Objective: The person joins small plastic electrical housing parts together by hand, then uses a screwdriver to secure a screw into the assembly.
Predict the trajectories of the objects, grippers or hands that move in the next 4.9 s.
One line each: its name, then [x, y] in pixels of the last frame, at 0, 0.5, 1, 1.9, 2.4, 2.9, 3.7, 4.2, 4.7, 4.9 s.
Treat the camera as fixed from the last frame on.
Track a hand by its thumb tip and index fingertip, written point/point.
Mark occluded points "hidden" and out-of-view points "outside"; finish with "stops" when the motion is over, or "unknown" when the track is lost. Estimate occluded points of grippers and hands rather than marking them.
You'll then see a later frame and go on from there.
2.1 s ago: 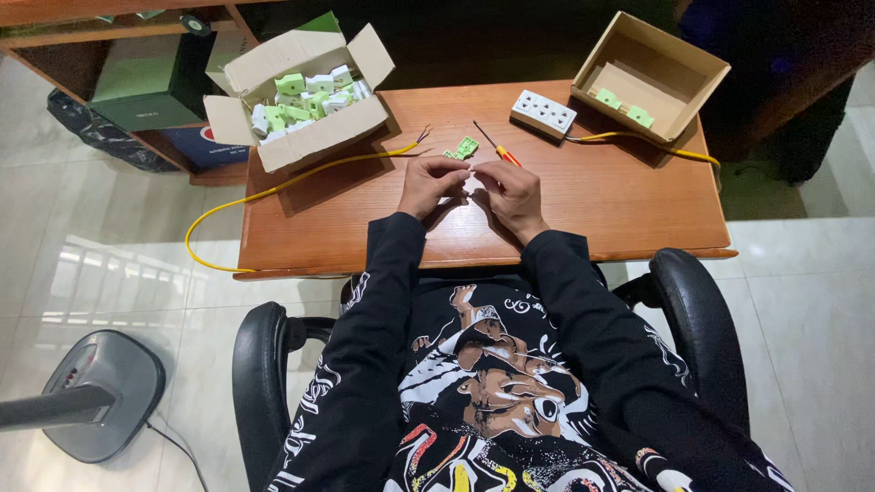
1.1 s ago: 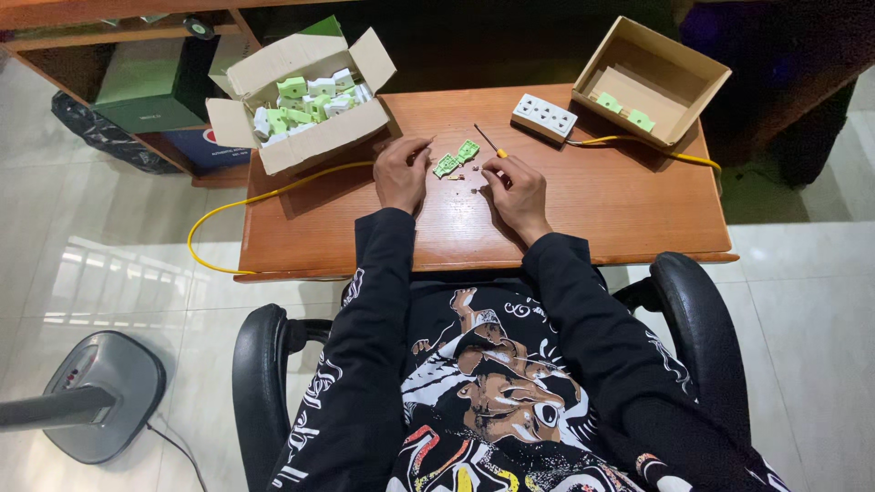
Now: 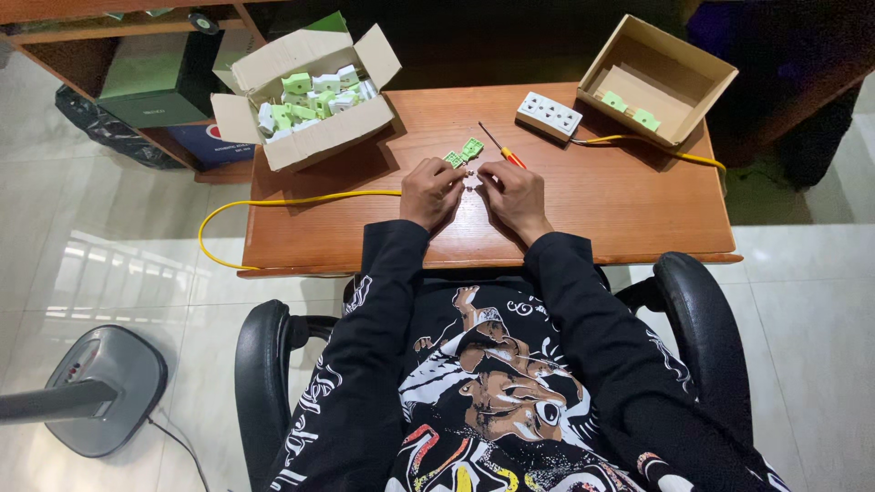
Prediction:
orange-handled screwdriver: [502, 148] [502, 148] [502, 148] [501, 150] [500, 157] [490, 159] [481, 151] stops
right hand: [479, 176]/[478, 173] [482, 176]/[479, 172] [481, 176]/[477, 174] [511, 168]/[510, 150] [511, 144]/[505, 145] [504, 146]/[493, 150] [467, 154]/[495, 137] [471, 157]/[472, 144] [464, 147]/[476, 130] [468, 147]/[493, 134]

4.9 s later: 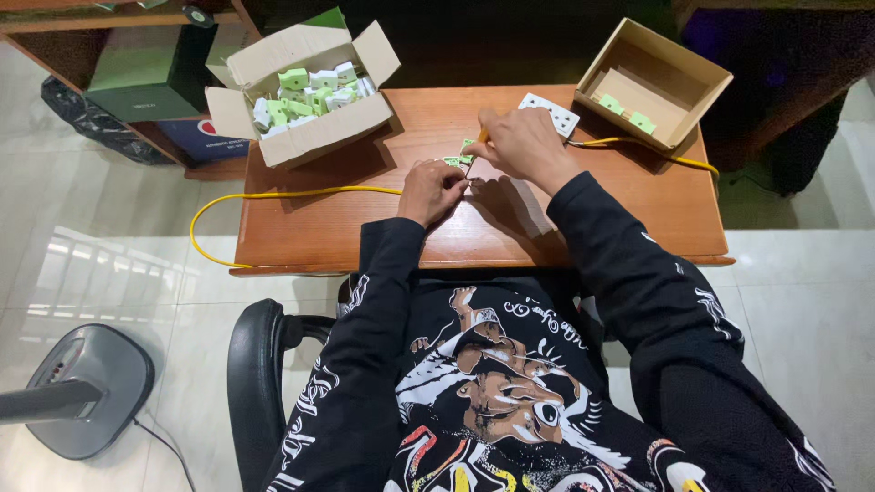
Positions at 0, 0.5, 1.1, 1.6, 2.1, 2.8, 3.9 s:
orange-handled screwdriver: [479, 145] [477, 143] [473, 139] [473, 147] [470, 153] [468, 154] [494, 131]
left hand: [467, 183]/[464, 182] [468, 184]/[465, 182] [465, 185]/[463, 183] [466, 182]/[462, 183] [469, 178]/[463, 178] [466, 179]/[462, 179] [479, 181]/[470, 164]
right hand: [468, 147]/[493, 134] [471, 128]/[480, 122] [465, 142]/[474, 125] [455, 129]/[489, 121] [455, 129]/[482, 127] [456, 144]/[473, 129] [485, 117]/[507, 132]

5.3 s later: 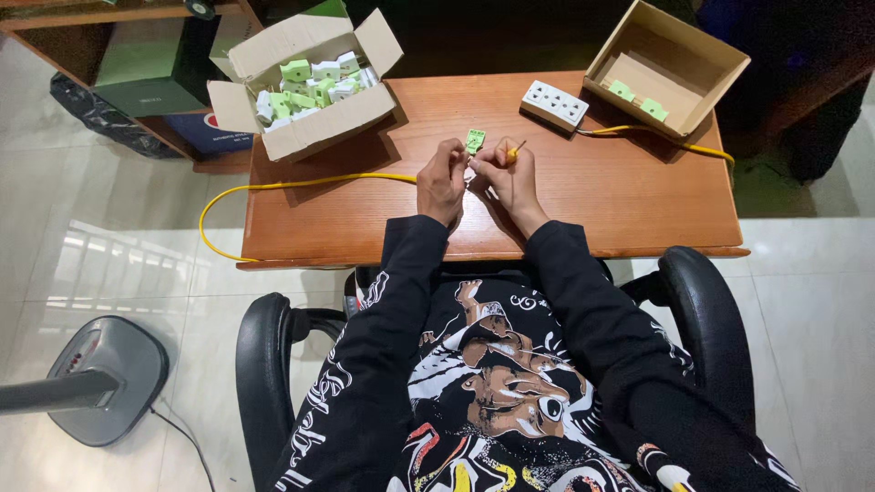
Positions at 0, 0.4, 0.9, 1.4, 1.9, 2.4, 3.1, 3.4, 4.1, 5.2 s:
orange-handled screwdriver: [513, 153] [521, 149] [504, 153] [488, 151] [497, 139] [492, 132] stops
small metal plug pin: hidden hidden [463, 136] [450, 133] [449, 134] [442, 130] [443, 130] [444, 131] [441, 131] [448, 144]
small metal plug pin: hidden hidden hidden [463, 168] [463, 168] [463, 168] hidden hidden hidden [486, 155]
left hand: [466, 153]/[465, 148] [477, 155]/[480, 151] [465, 150]/[462, 151] [448, 148]/[448, 150] [449, 149]/[448, 150] [446, 145]/[444, 147] [445, 145]/[444, 146] [447, 145]/[445, 146] [445, 146]/[444, 147] [472, 158]/[471, 156]
right hand: [469, 161]/[501, 161] [473, 156]/[503, 158] [477, 159]/[495, 159] [477, 160]/[489, 152] [499, 150]/[518, 145] [495, 147]/[515, 137] [462, 170]/[463, 171] [466, 174]/[466, 174] [467, 169]/[465, 167] [494, 152]/[491, 146]

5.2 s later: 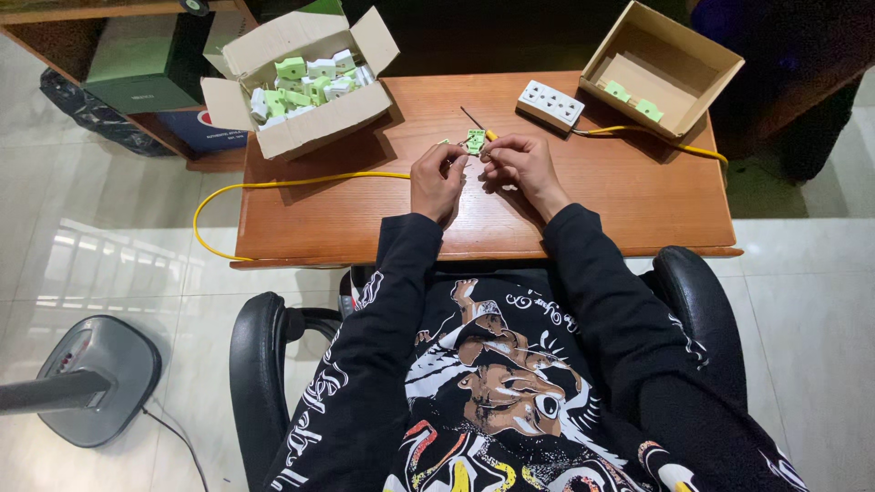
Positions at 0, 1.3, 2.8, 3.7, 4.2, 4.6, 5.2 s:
small metal plug pin: [443, 142] [475, 175] [477, 169] stops
left hand: [466, 156]/[465, 155] [476, 168]/[473, 162] stops
right hand: [489, 151]/[486, 145] [477, 163]/[477, 154] [507, 134]/[511, 124] [488, 135]/[492, 133] [480, 145]/[484, 143] [481, 146]/[490, 133] [472, 145]/[509, 128]

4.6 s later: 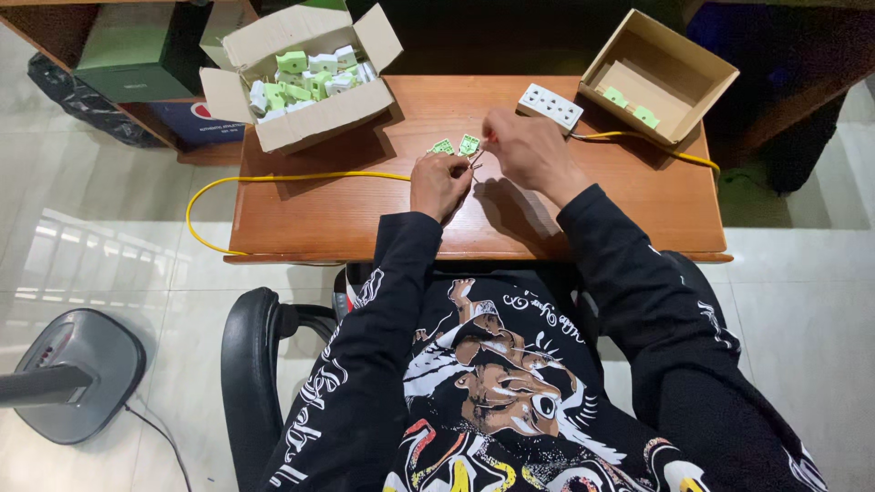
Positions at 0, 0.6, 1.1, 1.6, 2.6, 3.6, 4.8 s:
right hand: [482, 144]/[491, 132] [473, 143]/[510, 128] [477, 148]/[498, 130] [479, 127]/[501, 119] [478, 147]/[499, 128] [485, 143]/[503, 132] [478, 150]/[489, 135]

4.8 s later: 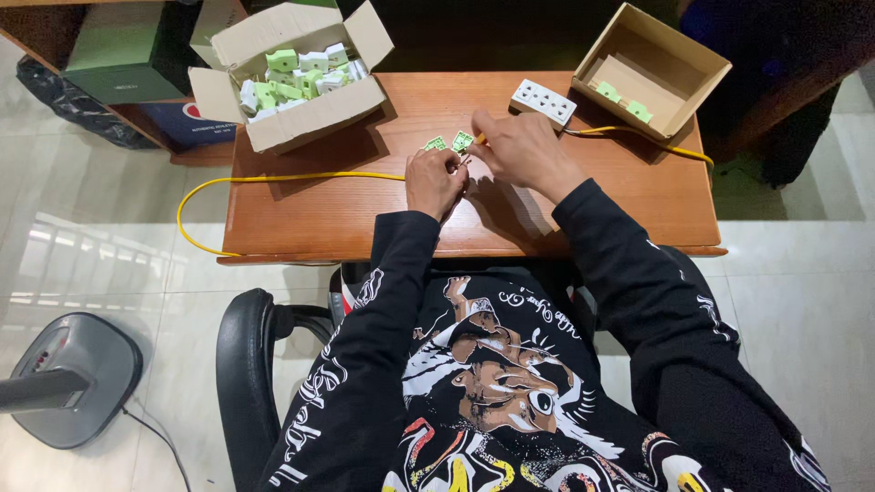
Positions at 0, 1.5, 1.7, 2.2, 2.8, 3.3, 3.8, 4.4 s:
orange-handled screwdriver: [479, 141] [487, 131] [500, 119] [476, 163] [490, 139] [493, 132] [495, 131] [497, 140]
right hand: [472, 148]/[482, 132] [481, 138]/[492, 122] [488, 126]/[492, 118] [476, 164]/[481, 163] [484, 143]/[478, 139] [495, 107]/[496, 119] [497, 109]/[498, 114] [491, 115]/[498, 104]

